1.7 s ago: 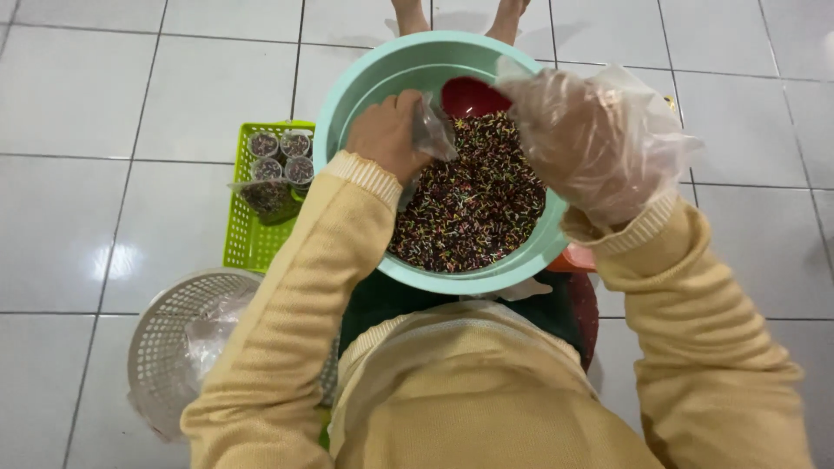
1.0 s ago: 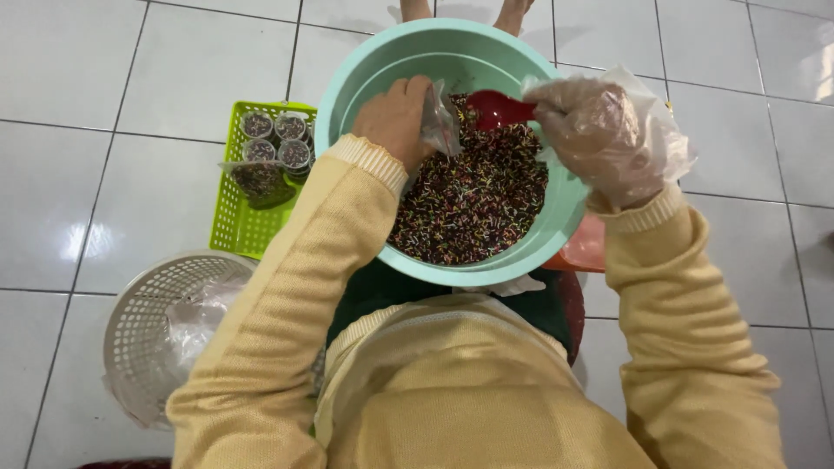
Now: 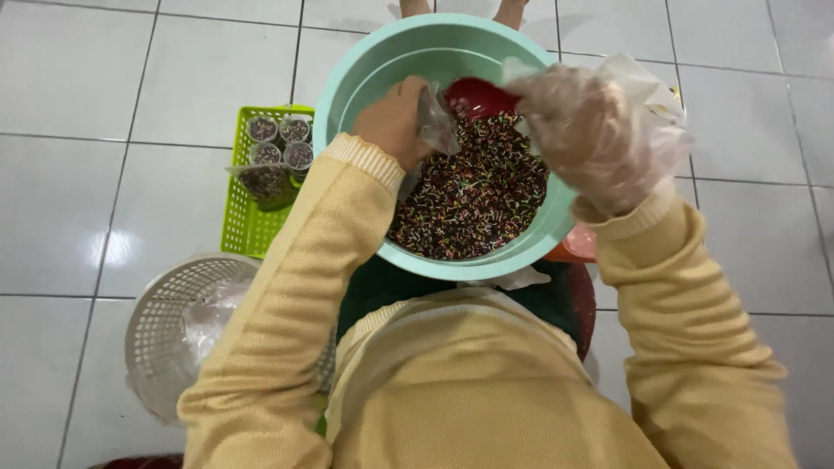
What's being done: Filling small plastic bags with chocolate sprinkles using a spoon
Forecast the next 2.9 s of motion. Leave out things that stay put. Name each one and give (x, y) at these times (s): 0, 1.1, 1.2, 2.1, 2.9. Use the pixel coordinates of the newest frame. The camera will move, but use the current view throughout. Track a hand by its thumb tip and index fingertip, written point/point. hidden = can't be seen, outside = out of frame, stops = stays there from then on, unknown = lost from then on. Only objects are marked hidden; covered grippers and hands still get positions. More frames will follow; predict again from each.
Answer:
red plastic spoon: (480, 98) (468, 110) (468, 116) (483, 136) (483, 136)
left hand: (445, 149)/(426, 97) (464, 162)/(453, 87) (468, 160)/(454, 87) (442, 138)/(445, 92) (440, 136)/(435, 81)
right hand: (533, 83)/(551, 68) (495, 99)/(496, 99) (495, 110)/(493, 100) (507, 145)/(507, 142) (512, 139)/(506, 134)

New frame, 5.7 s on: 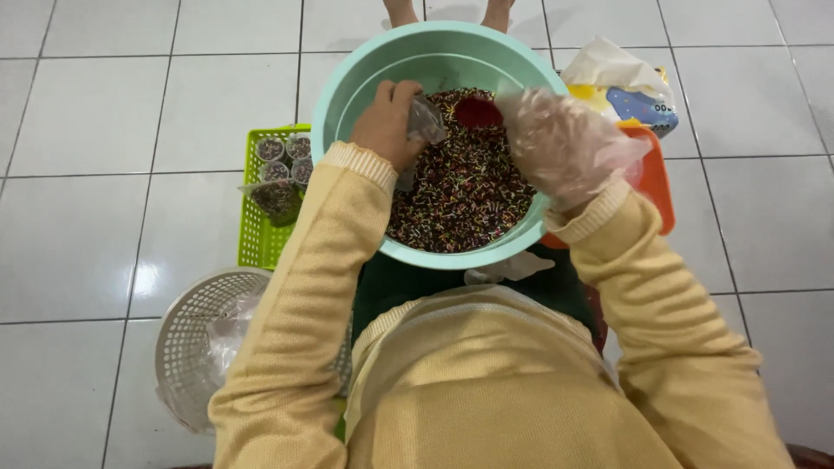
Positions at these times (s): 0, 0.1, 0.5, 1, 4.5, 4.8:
red plastic spoon: (478, 113) (476, 135) (487, 106) (467, 136) (460, 106) (482, 120)
right hand: (532, 101)/(516, 84) (538, 109)/(516, 107) (552, 112)/(507, 98) (502, 135)/(489, 129) (490, 93)/(489, 83) (559, 94)/(513, 83)

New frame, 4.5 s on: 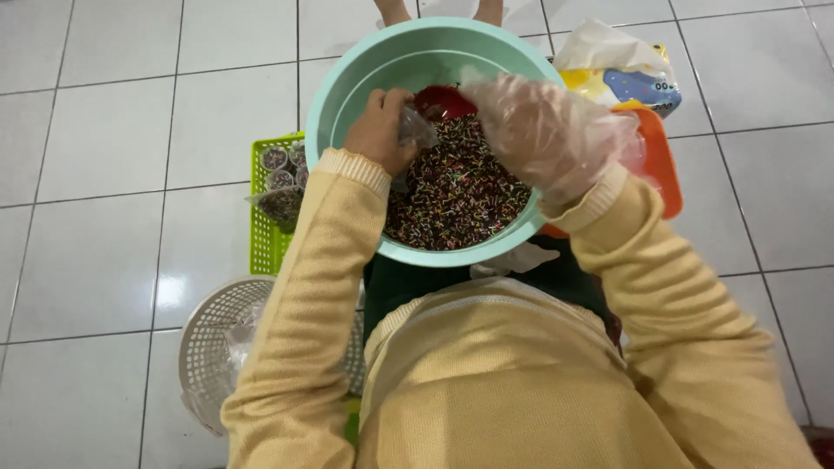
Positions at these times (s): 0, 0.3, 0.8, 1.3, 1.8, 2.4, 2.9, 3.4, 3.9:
red plastic spoon: (444, 103) (466, 116) (463, 138) (456, 95) (459, 142) (452, 101) (467, 114) (445, 131) (451, 88)
left hand: (412, 148)/(410, 100) (412, 147)/(410, 101) (414, 149)/(410, 105) (413, 147)/(408, 104) (417, 150)/(412, 106) (415, 146)/(409, 103) (417, 147)/(411, 104) (420, 145)/(409, 103) (433, 150)/(408, 101)
right hand: (472, 88)/(474, 77) (541, 84)/(494, 77) (480, 123)/(465, 128) (497, 111)/(490, 98) (495, 112)/(484, 111) (477, 94)/(478, 98) (496, 115)/(485, 116) (456, 150)/(433, 128) (491, 73)/(485, 80)

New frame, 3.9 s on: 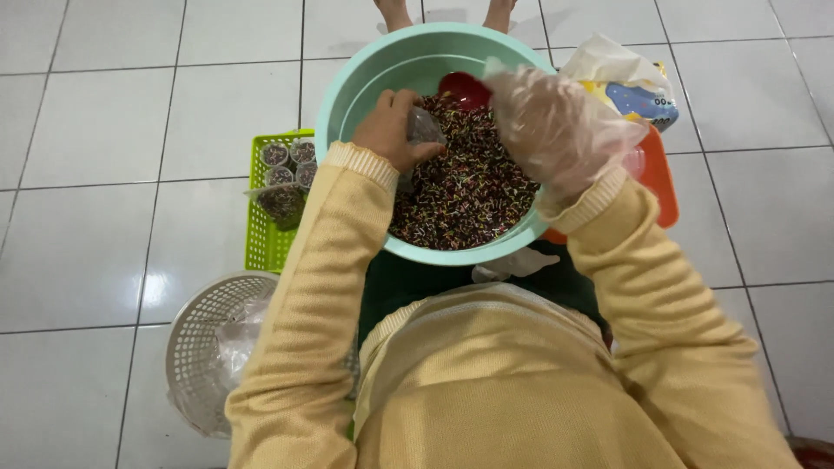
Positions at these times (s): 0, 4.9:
red plastic spoon: (465, 91) (465, 146)
right hand: (505, 78)/(498, 85) (540, 172)/(497, 127)

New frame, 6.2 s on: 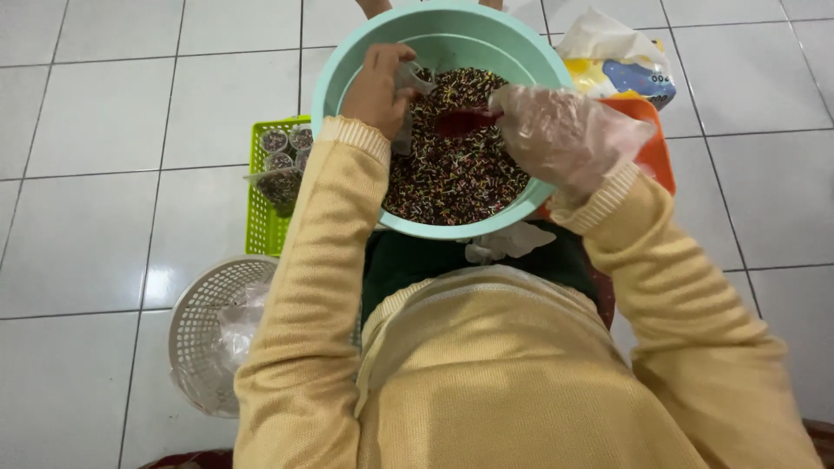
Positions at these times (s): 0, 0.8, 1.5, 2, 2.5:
red plastic spoon: (465, 122) (455, 122) (409, 189) (429, 172) (455, 179)
small clear plastic bag: (412, 91) (401, 46) (394, 57) stops
left hand: (406, 95)/(411, 61) (392, 62)/(382, 21) (394, 53)/(353, 6) (391, 59)/(357, 9) (399, 65)/(369, 17)
right hand: (513, 106)/(502, 106) (534, 74)/(505, 78) (428, 160)/(420, 161) (499, 139)/(484, 157) (481, 148)/(466, 147)

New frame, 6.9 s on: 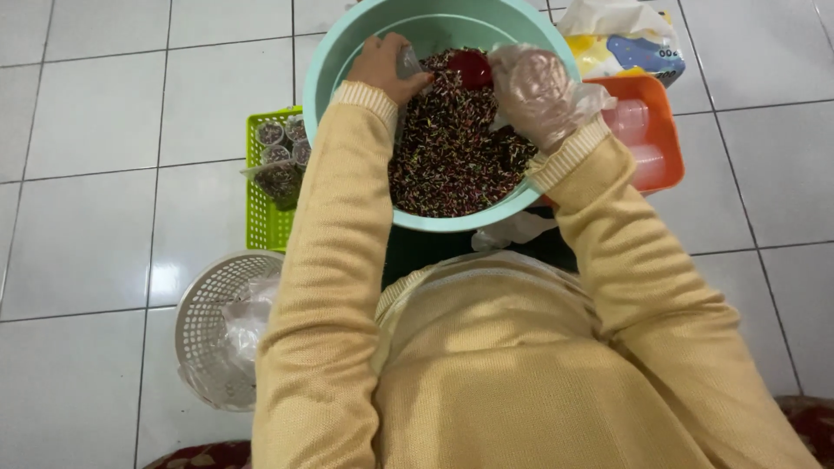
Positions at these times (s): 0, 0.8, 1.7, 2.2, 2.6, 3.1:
red plastic spoon: (470, 69) (469, 66) (466, 65) (440, 57) (463, 66) (453, 52)
right hand: (503, 100)/(491, 58) (524, 51)/(497, 50) (493, 94)/(490, 52) (488, 54)/(469, 49) (506, 69)/(503, 51) (491, 56)/(476, 51)

